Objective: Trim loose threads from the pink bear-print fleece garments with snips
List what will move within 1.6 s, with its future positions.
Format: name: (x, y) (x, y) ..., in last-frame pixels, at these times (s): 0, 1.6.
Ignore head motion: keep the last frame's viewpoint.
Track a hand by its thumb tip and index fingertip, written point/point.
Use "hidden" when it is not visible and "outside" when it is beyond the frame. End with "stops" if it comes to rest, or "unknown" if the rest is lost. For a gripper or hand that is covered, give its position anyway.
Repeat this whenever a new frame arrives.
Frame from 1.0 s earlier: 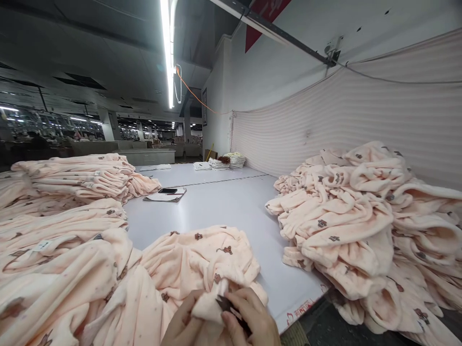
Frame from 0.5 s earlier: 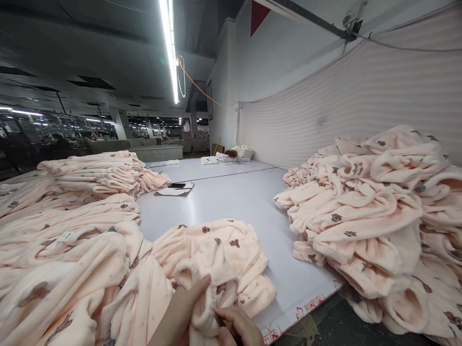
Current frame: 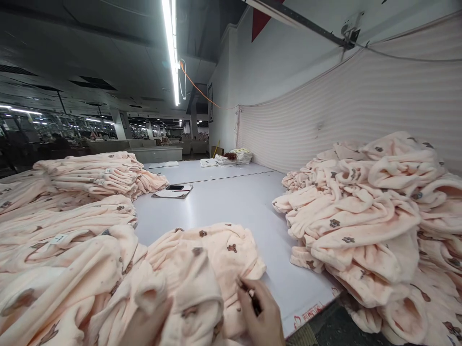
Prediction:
black thread snips: (253, 299) (238, 297)
pink bear-print fleece garment: (199, 284) (199, 274)
left hand: (182, 294)/(183, 287) (200, 311)/(224, 284)
right hand: (243, 285)/(241, 281) (234, 298)/(227, 293)

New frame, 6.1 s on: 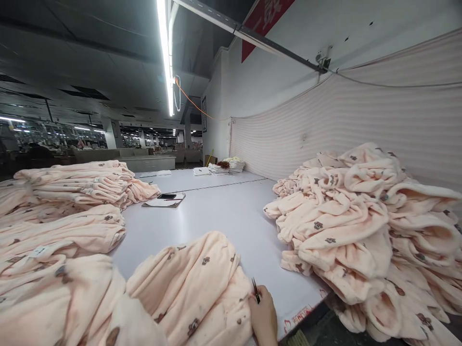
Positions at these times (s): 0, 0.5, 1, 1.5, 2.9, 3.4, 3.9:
black thread snips: (256, 291) (256, 299) (256, 307) (256, 318) (245, 320) (249, 309) (253, 334)

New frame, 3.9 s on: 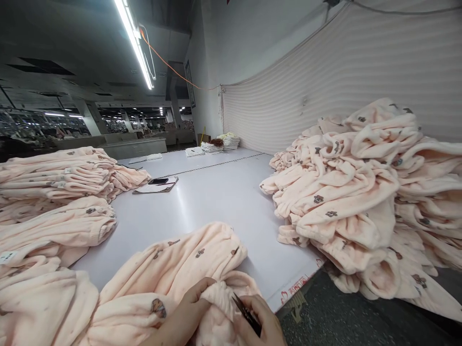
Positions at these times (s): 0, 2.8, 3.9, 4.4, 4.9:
black thread snips: (247, 314) (249, 257) (232, 258) (223, 271) (239, 263)
pink bear-print fleece garment: (186, 284) (191, 267) (178, 276) stops
left hand: (211, 307)/(219, 294) (239, 285)/(243, 275) (202, 251)/(209, 250) unknown
right hand: (236, 309)/(231, 303) (239, 259)/(237, 256) (221, 257)/(221, 255) (219, 272)/(214, 261) (229, 262)/(230, 255)

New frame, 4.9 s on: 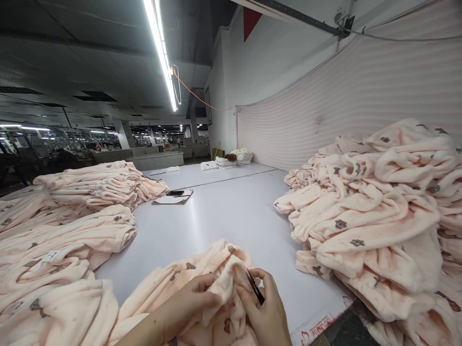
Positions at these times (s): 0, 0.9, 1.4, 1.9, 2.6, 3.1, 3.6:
black thread snips: (255, 287) (242, 296) (238, 326) (245, 328) (240, 325) (250, 291) (242, 318)
pink bear-print fleece garment: (195, 296) (193, 292) (199, 297) (197, 305) (196, 311) (204, 304) (192, 303)
right hand: (245, 286)/(246, 277) (239, 291)/(233, 281) (222, 319)/(222, 310) (232, 327)/(227, 319) (236, 324)/(230, 333) (239, 289)/(238, 288) (232, 314)/(233, 316)

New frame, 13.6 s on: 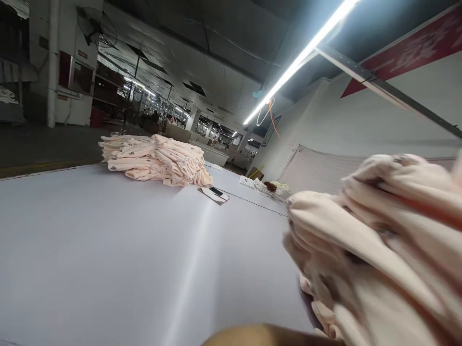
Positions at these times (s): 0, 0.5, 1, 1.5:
stack of pink fleece garments: hidden (191, 243) (189, 254) (186, 269)

